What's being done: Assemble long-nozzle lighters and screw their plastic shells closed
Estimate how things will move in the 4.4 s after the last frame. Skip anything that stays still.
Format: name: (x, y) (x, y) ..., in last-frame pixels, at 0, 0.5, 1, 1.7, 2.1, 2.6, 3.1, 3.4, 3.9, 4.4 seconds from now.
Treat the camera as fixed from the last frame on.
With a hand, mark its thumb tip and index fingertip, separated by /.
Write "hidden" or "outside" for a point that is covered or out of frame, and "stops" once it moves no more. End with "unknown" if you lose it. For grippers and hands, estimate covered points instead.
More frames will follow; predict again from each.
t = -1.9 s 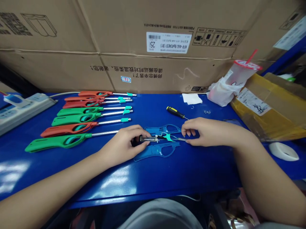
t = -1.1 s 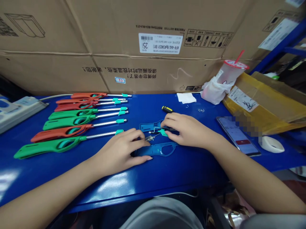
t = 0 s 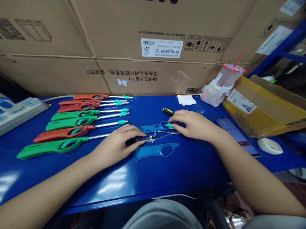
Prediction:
clear gas tank with wired metal nozzle: (150, 139) (149, 140) (149, 139) (150, 136) (150, 136) (152, 135) (154, 141) (154, 147) (154, 151) (153, 144)
teal plastic trigger: (170, 126) (171, 129) (167, 127) (164, 125) stops
left hand: (143, 141)/(147, 137) (144, 137)/(148, 130) (141, 135)/(145, 132) (143, 138)/(145, 137) (143, 140)/(146, 136) (144, 138)/(148, 135) (145, 145)/(150, 141) (146, 151)/(152, 147) (146, 155)/(151, 150) (145, 147)/(149, 144)
right hand: (172, 125)/(169, 125) (170, 131)/(169, 130) (168, 125)/(167, 126) (167, 133)/(169, 133) (162, 132)/(160, 131) (159, 138)/(158, 136) (162, 142)/(162, 144) (160, 147)/(164, 149) (158, 149)/(161, 152) (181, 140)/(178, 139)

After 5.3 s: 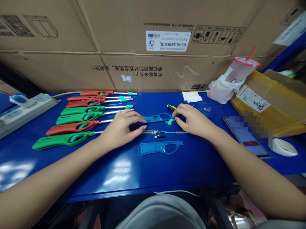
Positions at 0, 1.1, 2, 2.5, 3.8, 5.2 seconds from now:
blue lighter shell half: (160, 148) (158, 154) (158, 151) (158, 151) (158, 151) (156, 148)
blue lighter shell half: (156, 118) (163, 129) (160, 121) (157, 120) stops
clear gas tank with wired metal nozzle: (155, 132) (155, 132) (154, 132) (154, 133) (154, 134) (154, 158)
teal plastic trigger: (170, 122) hidden (164, 130) stops
left hand: (146, 126)/(147, 124) (149, 163)/(153, 153) (150, 134)/(152, 130) (149, 135)/(154, 131) (149, 134)/(150, 133) (146, 148)/(151, 144)
right hand: (177, 118)/(173, 119) (169, 136)/(170, 127) (169, 125)/(167, 120) (177, 111)/(172, 109) (182, 135)/(181, 134) (189, 152)/(179, 151)

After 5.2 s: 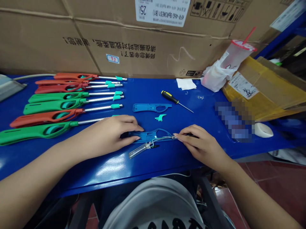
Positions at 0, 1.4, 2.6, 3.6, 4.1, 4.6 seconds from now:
blue lighter shell half: (150, 136) (155, 130) stops
clear gas tank with wired metal nozzle: (147, 146) (148, 140) stops
left hand: (139, 137)/(144, 133) (145, 142)/(143, 139) (148, 135)/(149, 134) (150, 133)/(153, 132) (150, 133)/(153, 130) (151, 131)/(153, 127)
right hand: (183, 139)/(174, 138) (157, 133)/(151, 136) (162, 120)/(155, 117) (156, 137)/(155, 130) (157, 134)/(155, 130) (156, 130)/(153, 130)

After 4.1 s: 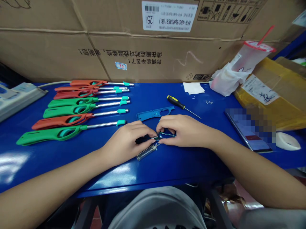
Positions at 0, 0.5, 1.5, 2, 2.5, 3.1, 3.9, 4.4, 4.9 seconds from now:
clear gas tank with wired metal nozzle: (153, 148) (152, 149) (153, 151) (151, 148) (150, 147) (147, 145) stops
teal plastic trigger: hidden (164, 120) (164, 120) (164, 120) (164, 120) (164, 120) (159, 125) (165, 112) (160, 127)
left hand: (154, 140)/(157, 137) (155, 138)/(157, 134) (156, 139)/(156, 138) (155, 138)/(157, 136) (155, 138)/(157, 136) (152, 134)/(153, 132) (149, 133)/(152, 133) (150, 134)/(153, 132) (149, 132)/(154, 132)
right hand: (161, 141)/(160, 136) (160, 137)/(157, 136) (189, 143)/(181, 140) (189, 143)/(179, 140) (187, 143)/(180, 143) (164, 123)/(163, 117) (163, 120)/(166, 123) (164, 115)/(165, 112) (158, 133)/(163, 129)

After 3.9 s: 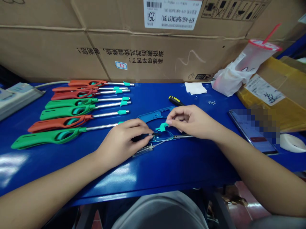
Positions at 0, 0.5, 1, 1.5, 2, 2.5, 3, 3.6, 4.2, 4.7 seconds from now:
clear gas tank with wired metal nozzle: (149, 148) (149, 147) (149, 147) (150, 148) (152, 147) (151, 146) (152, 144) stops
teal plastic trigger: (163, 127) (169, 114) (164, 130) (162, 133) (161, 131) (159, 131) (160, 128) stops
left hand: (152, 136)/(155, 136) (153, 136)/(156, 135) (151, 135)/(157, 134) (153, 134)/(157, 135) (153, 135)/(158, 131) (151, 132)/(154, 131) (151, 131)/(158, 127) (154, 141)/(159, 129) stops
right hand: (166, 122)/(169, 125) (167, 116)/(168, 113) (162, 136)/(166, 132) (160, 139)/(161, 133) (160, 133)/(157, 130) (160, 137)/(154, 128) (163, 132)/(160, 128) stops

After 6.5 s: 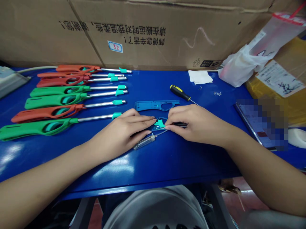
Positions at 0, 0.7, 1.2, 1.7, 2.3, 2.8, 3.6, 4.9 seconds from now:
clear gas tank with wired metal nozzle: (152, 138) (151, 139) (150, 141) (149, 140) (150, 140) (151, 138) (149, 139) (149, 123)
left hand: (150, 131)/(159, 122) (151, 131)/(159, 117) (152, 129)/(159, 124) (152, 126)/(156, 121) (151, 124)/(156, 120) (152, 134)/(161, 122) (149, 133)/(164, 123) (141, 126)/(152, 124)
right hand: (167, 126)/(168, 132) (159, 125)/(160, 123) (159, 130)/(162, 128) (160, 118)/(164, 119) (165, 120)/(166, 118) (181, 125)/(179, 124) (187, 122)/(190, 132) (187, 122)/(189, 130)

